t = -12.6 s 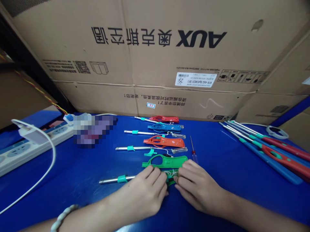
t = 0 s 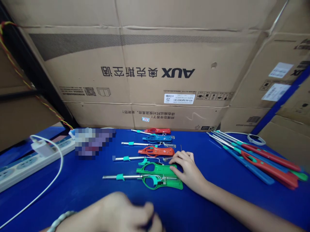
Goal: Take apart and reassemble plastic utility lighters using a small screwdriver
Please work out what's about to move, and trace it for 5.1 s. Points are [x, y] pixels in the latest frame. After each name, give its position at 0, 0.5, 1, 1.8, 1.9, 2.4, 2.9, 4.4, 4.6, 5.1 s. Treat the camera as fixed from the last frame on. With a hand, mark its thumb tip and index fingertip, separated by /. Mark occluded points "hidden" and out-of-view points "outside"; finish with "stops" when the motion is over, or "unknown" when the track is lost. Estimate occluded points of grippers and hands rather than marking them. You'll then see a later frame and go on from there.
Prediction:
green lighter casing half: [160, 170] [162, 169] [161, 167] [160, 164] [161, 164] [160, 165] [161, 164] [159, 178] stops
left hand: [131, 187]/[135, 178] [149, 166]/[153, 166] [151, 168]/[153, 166] [147, 163]/[149, 164] [147, 163]/[148, 165] [147, 162]/[147, 165] [148, 164]/[145, 167] [148, 183]/[150, 179] stops
right hand: [171, 166]/[170, 166] [172, 163]/[172, 166] [172, 160]/[172, 164] [170, 160]/[172, 163] [170, 160]/[172, 163] [171, 162]/[172, 166] [173, 162]/[170, 164] [171, 183]/[164, 173] [171, 183]/[164, 174] [169, 184]/[162, 175]

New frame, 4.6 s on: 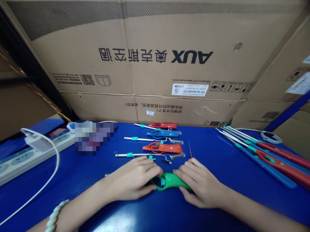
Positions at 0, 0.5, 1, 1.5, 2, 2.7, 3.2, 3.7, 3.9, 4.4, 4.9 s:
green lighter body with metal tube: [168, 185] [167, 185] [168, 185] [168, 185] [168, 185] [168, 183] [168, 181] [167, 184] [166, 178] [174, 162] [169, 169]
green lighter casing half: [170, 180] [169, 180] [169, 180] [169, 180] [169, 180] [169, 179] [169, 177] [169, 182] [168, 177] [175, 161] [170, 167]
left hand: [157, 184]/[158, 180] [154, 184]/[157, 180] [154, 184]/[157, 181] [154, 185]/[157, 179] [154, 185]/[156, 181] [157, 189]/[160, 183] [160, 179]/[159, 179] [164, 182]/[162, 179] [163, 178]/[160, 172] [148, 152]/[147, 143] [154, 160]/[152, 161]
right hand: [182, 186]/[174, 175] [180, 186]/[171, 175] [180, 186]/[172, 176] [180, 185]/[172, 176] [179, 186]/[172, 176] [179, 186]/[179, 181] [176, 184]/[183, 186] [178, 192]/[174, 182] [176, 187]/[176, 181] [183, 169]/[183, 165] [180, 175]/[179, 168]

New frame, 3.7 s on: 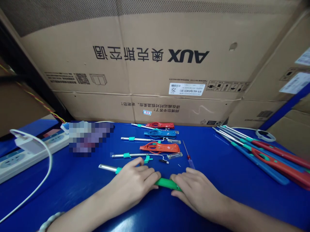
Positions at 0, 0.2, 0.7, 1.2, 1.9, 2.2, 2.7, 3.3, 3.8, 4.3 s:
green lighter body with metal tube: [164, 184] [163, 178] [171, 162] [166, 169] [163, 175] [164, 176] [166, 178] [164, 183] [168, 178] [171, 185]
green lighter casing half: [166, 182] [164, 177] [172, 161] [167, 167] [164, 173] [165, 174] [167, 176] [165, 181] [169, 176] hidden
left hand: [160, 182]/[158, 179] [160, 178]/[157, 172] [144, 152]/[144, 143] [151, 161]/[149, 161] [150, 174]/[143, 175] [151, 172]/[146, 176] [153, 171]/[148, 175] [162, 185]/[155, 179] [155, 179]/[159, 174] [159, 195]/[168, 178]
right hand: [174, 192]/[171, 182] [173, 186]/[173, 181] [180, 169]/[180, 165] [177, 175]/[176, 168] [175, 180]/[174, 171] [177, 182]/[175, 173] [179, 185]/[175, 175] [174, 188]/[171, 177] [182, 159]/[179, 162] [180, 163]/[179, 168]

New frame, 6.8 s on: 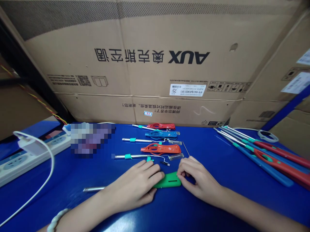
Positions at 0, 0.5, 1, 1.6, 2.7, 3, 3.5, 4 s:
green lighter body with metal tube: [164, 181] [165, 180] [164, 180] [166, 182] [172, 186] stops
small red-handled screwdriver: [188, 155] [188, 155] [195, 152] [197, 160] [197, 165] [197, 167] [201, 167] [199, 171]
left hand: [154, 187]/[163, 180] [154, 185]/[164, 179] [155, 185]/[164, 179] [155, 186]/[165, 181] [158, 190]/[176, 182] stops
right hand: [181, 173]/[182, 180] [183, 176]/[179, 179] [200, 152]/[194, 143] [201, 152]/[198, 154] [199, 164]/[191, 155] [200, 167]/[189, 157] [202, 166]/[189, 154] [201, 170]/[186, 159]

